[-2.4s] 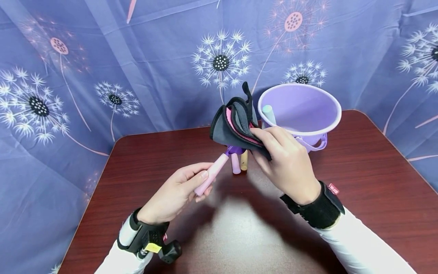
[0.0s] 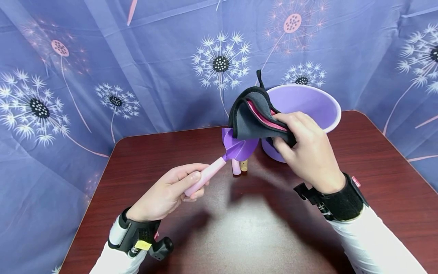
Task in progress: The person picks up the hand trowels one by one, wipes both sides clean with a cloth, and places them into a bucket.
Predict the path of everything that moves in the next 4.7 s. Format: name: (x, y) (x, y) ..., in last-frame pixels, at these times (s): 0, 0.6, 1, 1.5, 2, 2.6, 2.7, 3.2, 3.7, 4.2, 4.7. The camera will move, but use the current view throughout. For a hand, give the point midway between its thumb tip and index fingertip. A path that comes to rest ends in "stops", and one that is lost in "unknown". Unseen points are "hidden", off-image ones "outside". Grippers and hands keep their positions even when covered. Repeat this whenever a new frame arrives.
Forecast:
gray and pink cloth: (257, 116) (257, 116) (253, 120) (238, 127) (224, 136) (215, 147) (213, 149) (222, 154) (235, 143) (245, 124) (253, 116)
pointed purple trowel with pink handle: (224, 158) (228, 161) (228, 162) (224, 162) (220, 163) (210, 169) (206, 172) (197, 174) (213, 166) (219, 161) (219, 160)
left hand: (210, 176) (214, 178) (217, 176) (214, 175) (211, 176) (208, 174) (207, 176) (200, 178) (206, 176) stops
right hand: (277, 126) (275, 129) (270, 132) (257, 136) (244, 145) (234, 154) (234, 154) (244, 148) (255, 136) (266, 128) (271, 124)

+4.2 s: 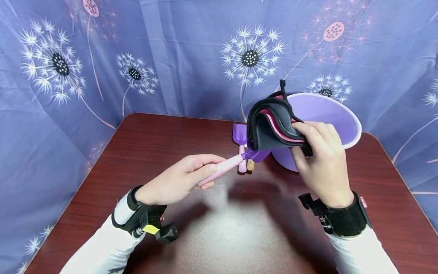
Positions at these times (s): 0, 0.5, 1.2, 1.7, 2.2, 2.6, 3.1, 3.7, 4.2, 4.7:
gray and pink cloth: (275, 124) (283, 117) (283, 130) (268, 141) (264, 143) (265, 143) (271, 141) (295, 127) (307, 120) (297, 113)
pointed purple trowel with pink handle: (243, 157) (244, 155) (246, 151) (243, 147) (242, 144) (242, 145) (243, 148) (249, 159) (252, 163) (252, 162)
left hand: (226, 170) (226, 169) (235, 170) (234, 164) (234, 163) (233, 163) (234, 166) (238, 175) stops
right hand: (296, 132) (300, 129) (278, 136) (264, 145) (261, 149) (262, 150) (266, 146) (291, 133) (303, 129) (300, 130)

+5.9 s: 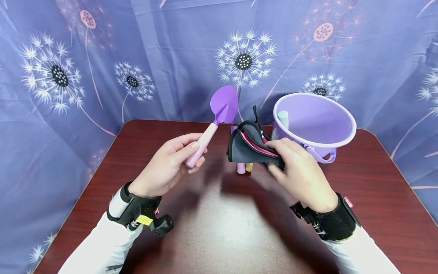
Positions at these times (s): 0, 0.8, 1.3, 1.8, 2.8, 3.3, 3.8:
gray and pink cloth: (250, 145) (248, 168) (243, 177) (236, 184) (233, 188) (236, 183) (246, 167)
pointed purple trowel with pink handle: (215, 124) (243, 98) (278, 98) (298, 112) (292, 121) (289, 125) (287, 124)
left hand: (207, 144) (235, 108) (266, 99) (287, 105) (299, 125) (295, 107) (241, 98)
right hand: (270, 154) (266, 174) (260, 184) (255, 188) (252, 190) (255, 186) (266, 174)

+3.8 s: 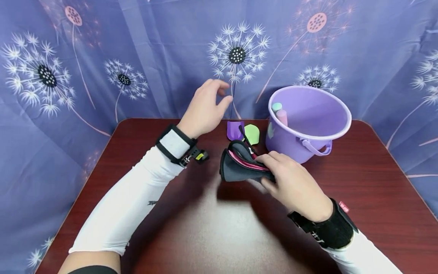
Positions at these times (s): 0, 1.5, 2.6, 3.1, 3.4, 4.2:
gray and pink cloth: (242, 163) (249, 150) (243, 141) (230, 148) (227, 151) (234, 146)
square purple trowel with pink handle: (235, 137) (230, 142) (216, 137) (207, 159) (207, 166) (216, 165)
left hand: (234, 94) (227, 152) (201, 149) (206, 162) (208, 166) (213, 168)
right hand: (261, 169) (269, 159) (264, 149) (252, 150) (248, 152) (257, 145)

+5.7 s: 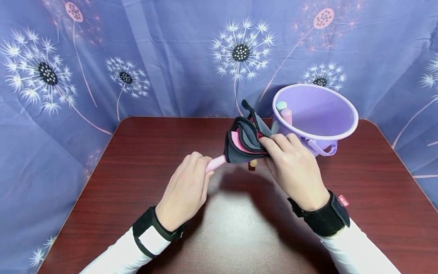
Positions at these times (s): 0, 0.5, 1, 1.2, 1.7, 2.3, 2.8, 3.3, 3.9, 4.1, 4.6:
gray and pink cloth: (246, 140) (235, 150) (236, 144) (236, 144) (236, 144) (234, 146) (247, 140) (252, 138) (252, 147) (250, 151) (241, 155)
square purple trowel with pink handle: (224, 158) (216, 169) (227, 163) (228, 163) (226, 163) (217, 171) (228, 160) (230, 156) (229, 155) (228, 157) (218, 166)
right hand: (263, 146) (255, 155) (251, 154) (248, 155) (248, 157) (257, 151) (270, 142) (277, 137) (272, 146) (268, 151) (257, 157)

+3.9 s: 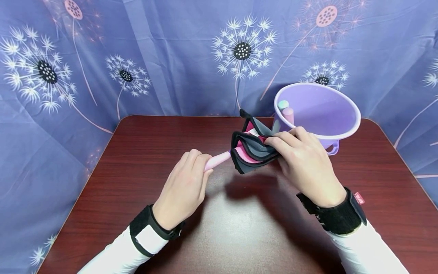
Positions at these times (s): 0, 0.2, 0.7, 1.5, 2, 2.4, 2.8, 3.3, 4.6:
gray and pink cloth: (253, 146) (251, 150) (242, 154) (241, 144) (233, 146) (233, 145) (242, 141) (255, 136) (263, 130)
square purple trowel with pink handle: (230, 155) (229, 157) (219, 166) (229, 161) (222, 170) (224, 169) (227, 164) (232, 157) (225, 147)
left hand: (214, 165) (215, 166) (218, 169) (218, 170) (218, 175) (218, 175) (220, 170) (217, 168) (208, 160)
right hand: (274, 145) (269, 151) (258, 157) (250, 156) (252, 154) (256, 151) (266, 143) (279, 135) (285, 132)

